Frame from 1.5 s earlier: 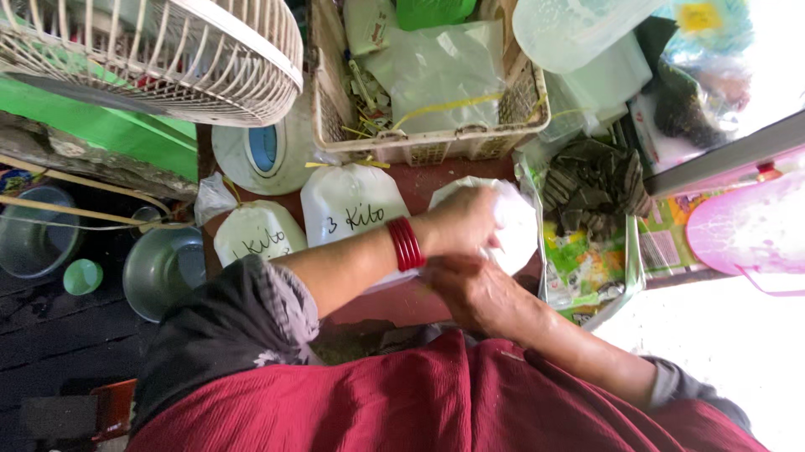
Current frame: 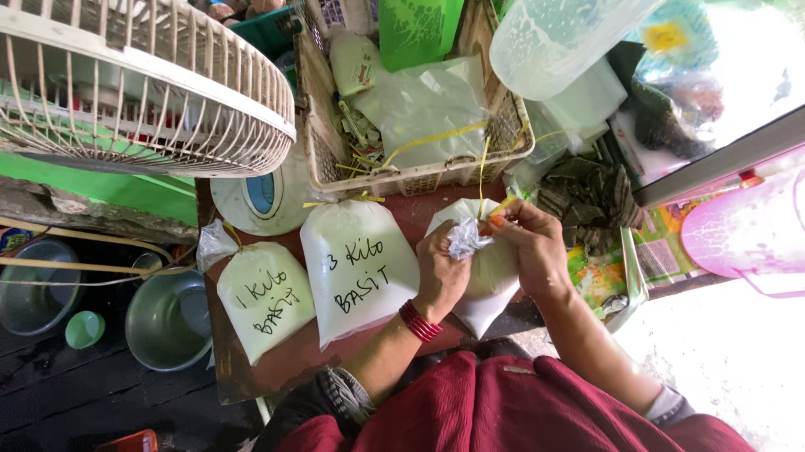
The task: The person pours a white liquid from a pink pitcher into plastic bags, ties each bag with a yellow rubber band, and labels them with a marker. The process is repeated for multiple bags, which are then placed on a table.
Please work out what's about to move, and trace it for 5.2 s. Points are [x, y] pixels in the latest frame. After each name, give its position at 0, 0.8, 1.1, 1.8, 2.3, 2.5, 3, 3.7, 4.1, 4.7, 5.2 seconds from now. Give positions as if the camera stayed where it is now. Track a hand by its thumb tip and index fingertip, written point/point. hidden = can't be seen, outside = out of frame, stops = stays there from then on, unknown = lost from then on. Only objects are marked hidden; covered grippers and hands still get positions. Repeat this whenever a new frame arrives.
short yellow tie: [484, 211] [493, 237] [501, 245] [495, 262] [485, 255] [483, 265] [490, 317] [463, 282] [462, 304] [446, 269] [444, 277]
left hand: [471, 235]/[473, 223] [480, 247]/[480, 224] [489, 244]/[484, 218] [491, 263]/[506, 245] [459, 219]/[460, 222] [464, 244]/[469, 249] [483, 298]/[479, 312] [476, 278]/[479, 278] [474, 292]/[477, 285] [449, 293]/[460, 294] [452, 293]/[460, 298]
right hand: [496, 221]/[495, 218] [502, 236]/[496, 233] [515, 250]/[506, 246] [512, 254]/[497, 253] [517, 294]/[510, 287] [526, 293]/[518, 300] [510, 306]/[516, 320] [490, 294]/[474, 274] [494, 283]/[485, 280] [476, 304]/[469, 280] [509, 298]/[483, 287]

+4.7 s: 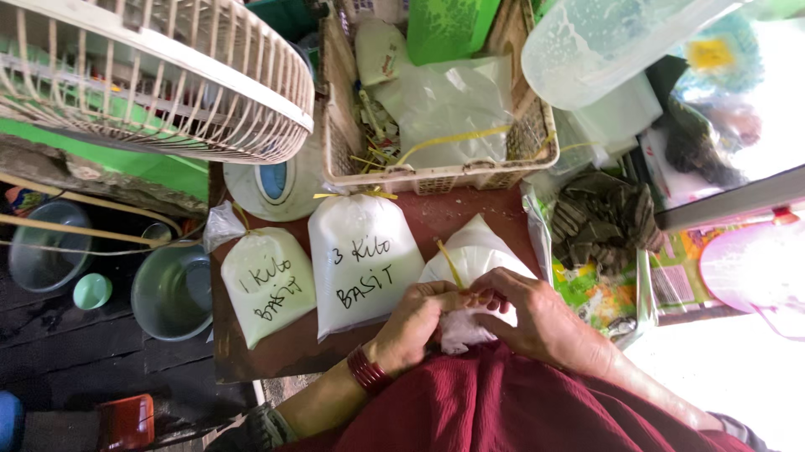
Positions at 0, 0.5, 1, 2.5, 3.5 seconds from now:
unlabeled plastic bag of white liquid: [478, 276] [478, 278] [480, 278] [464, 239] [464, 239]
stack of empty clear plastic bags: [453, 113] [453, 113] [453, 113] [449, 114] [397, 62]
long yellow strip: [453, 138] [453, 138] [453, 138] [453, 138] [398, 69]
left hand: [456, 301]/[467, 303] [460, 301]/[468, 306] [445, 324]/[426, 271] [401, 225]/[400, 194] [406, 198]/[395, 166]
right hand: [484, 316]/[479, 291] [518, 313]/[492, 299] [543, 256]/[525, 232] [466, 170]/[445, 170] [475, 138]/[462, 133]

